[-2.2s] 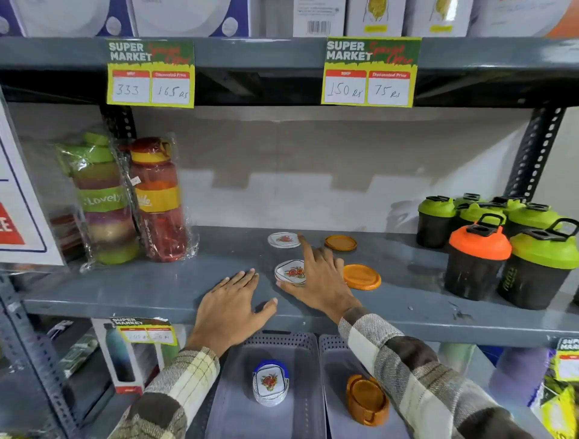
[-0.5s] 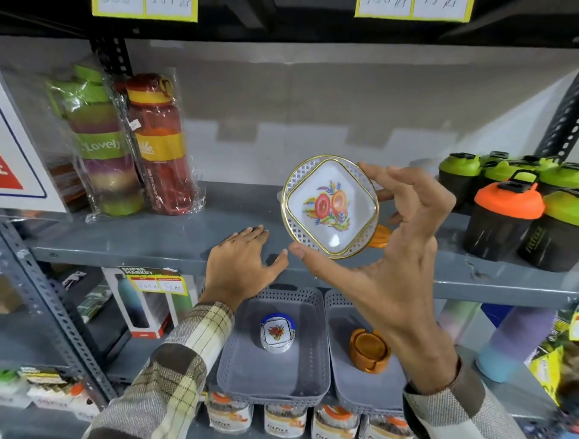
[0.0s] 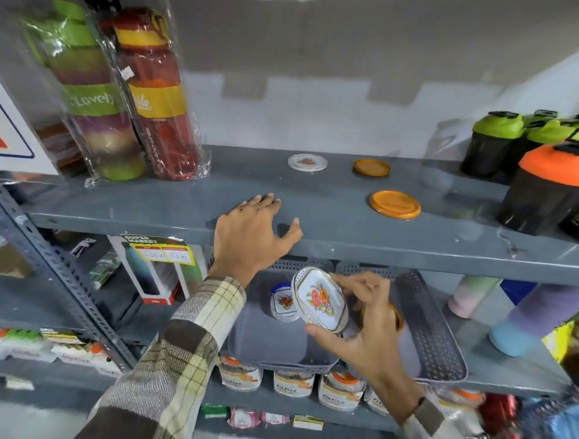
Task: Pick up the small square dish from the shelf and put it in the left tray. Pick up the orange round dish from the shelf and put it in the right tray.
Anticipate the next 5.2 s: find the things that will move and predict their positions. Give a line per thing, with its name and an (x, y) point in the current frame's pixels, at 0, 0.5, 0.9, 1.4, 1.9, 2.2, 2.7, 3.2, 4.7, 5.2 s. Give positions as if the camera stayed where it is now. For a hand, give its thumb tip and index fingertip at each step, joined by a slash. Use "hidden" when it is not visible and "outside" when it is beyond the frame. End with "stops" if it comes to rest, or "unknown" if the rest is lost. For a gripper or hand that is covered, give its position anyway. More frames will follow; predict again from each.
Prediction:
small white floral dish: (319, 300) (289, 316) (283, 308) (284, 305) (286, 299) stops
orange round dish: (395, 205) (395, 205) (395, 205) (395, 205) (395, 205) (395, 205) (395, 205) (395, 205) (412, 184) (444, 175)
right hand: (309, 330)/(336, 275) (273, 329)/(301, 305) (269, 320)/(292, 296) (270, 321)/(293, 292) (279, 317)/(298, 279) (279, 316)/(296, 280) (285, 303)/(294, 273) (348, 245)/(359, 233) (377, 208)/(451, 156) unknown

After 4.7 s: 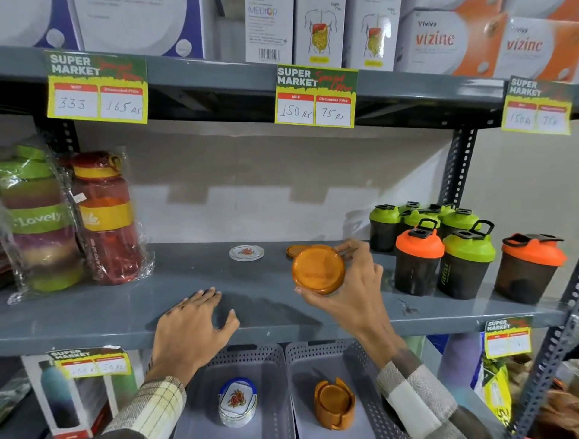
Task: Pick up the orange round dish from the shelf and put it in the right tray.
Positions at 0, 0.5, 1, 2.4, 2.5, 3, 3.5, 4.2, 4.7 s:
orange round dish: (318, 270) (325, 267) (337, 262) (336, 399) (334, 398) (333, 395) (333, 394) (326, 394) (326, 394)

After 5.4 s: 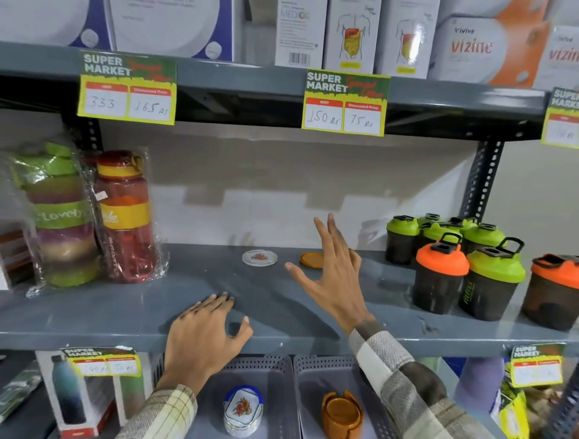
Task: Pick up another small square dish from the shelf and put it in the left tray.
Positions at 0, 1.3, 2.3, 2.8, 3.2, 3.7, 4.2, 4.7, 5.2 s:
small white floral dish: (260, 258) (254, 243) (265, 265) (285, 304) (265, 413) (241, 417) (238, 409) stops
left hand: (243, 323)/(228, 310) (243, 325)/(229, 310) (239, 327)/(219, 331) (235, 329)/(220, 328) (242, 318)/(228, 304) stops
right hand: (287, 263)/(316, 218) (244, 255)/(264, 221) unknown

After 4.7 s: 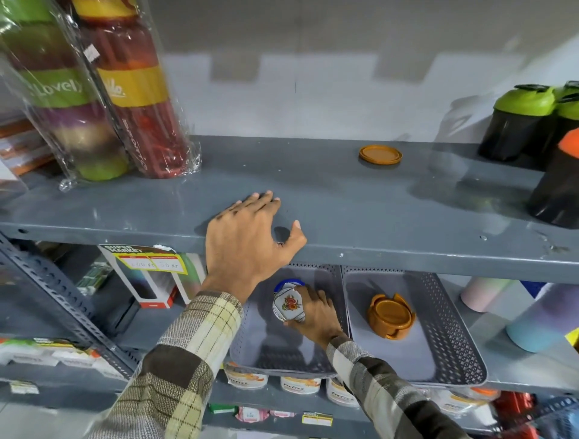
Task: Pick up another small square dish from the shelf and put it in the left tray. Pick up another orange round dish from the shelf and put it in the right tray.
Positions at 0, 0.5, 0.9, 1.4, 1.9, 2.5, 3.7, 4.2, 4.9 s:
orange round dish: (380, 155) (380, 155) (380, 155) (380, 155) (380, 155) (379, 154) (427, 126) outside (505, 233)
left hand: (291, 221)/(272, 202) (291, 220)/(273, 202) (291, 220)/(272, 202) (290, 221)/(273, 205) (291, 224)/(274, 206) (291, 231)/(277, 214) (291, 230)/(273, 220) (292, 227)/(274, 210) (292, 223)/(275, 202)
right hand: (284, 323)/(299, 285) (285, 327)/(297, 271) (289, 315)/(300, 273) (283, 311)/(296, 262) (389, 267)/(397, 214) (365, 159)/(388, 128) (410, 235)/outside unknown

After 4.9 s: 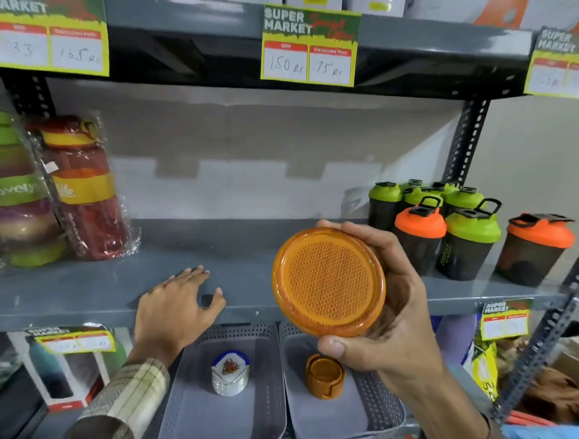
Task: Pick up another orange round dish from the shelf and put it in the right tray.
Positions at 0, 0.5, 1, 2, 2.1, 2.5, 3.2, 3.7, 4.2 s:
orange round dish: (328, 282) (333, 364) (329, 366) (325, 366) (325, 366) (323, 365) stops
right hand: (318, 340)/(336, 235) (324, 389)/(345, 348) (320, 384)/(337, 357) (318, 384)/(332, 357) (319, 383)/(332, 358) (317, 375)/(334, 354) (316, 385)/(326, 347) (324, 390)/(315, 348) (324, 393)/(315, 357)

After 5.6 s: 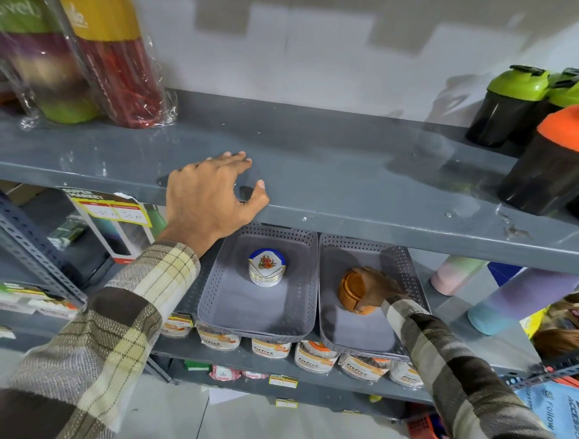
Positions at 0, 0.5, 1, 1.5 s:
orange round dish: (358, 285) (329, 279) stops
right hand: (357, 313)/(354, 268) (283, 260)/(288, 231) (265, 285)/(253, 250) (259, 293)/(253, 241)

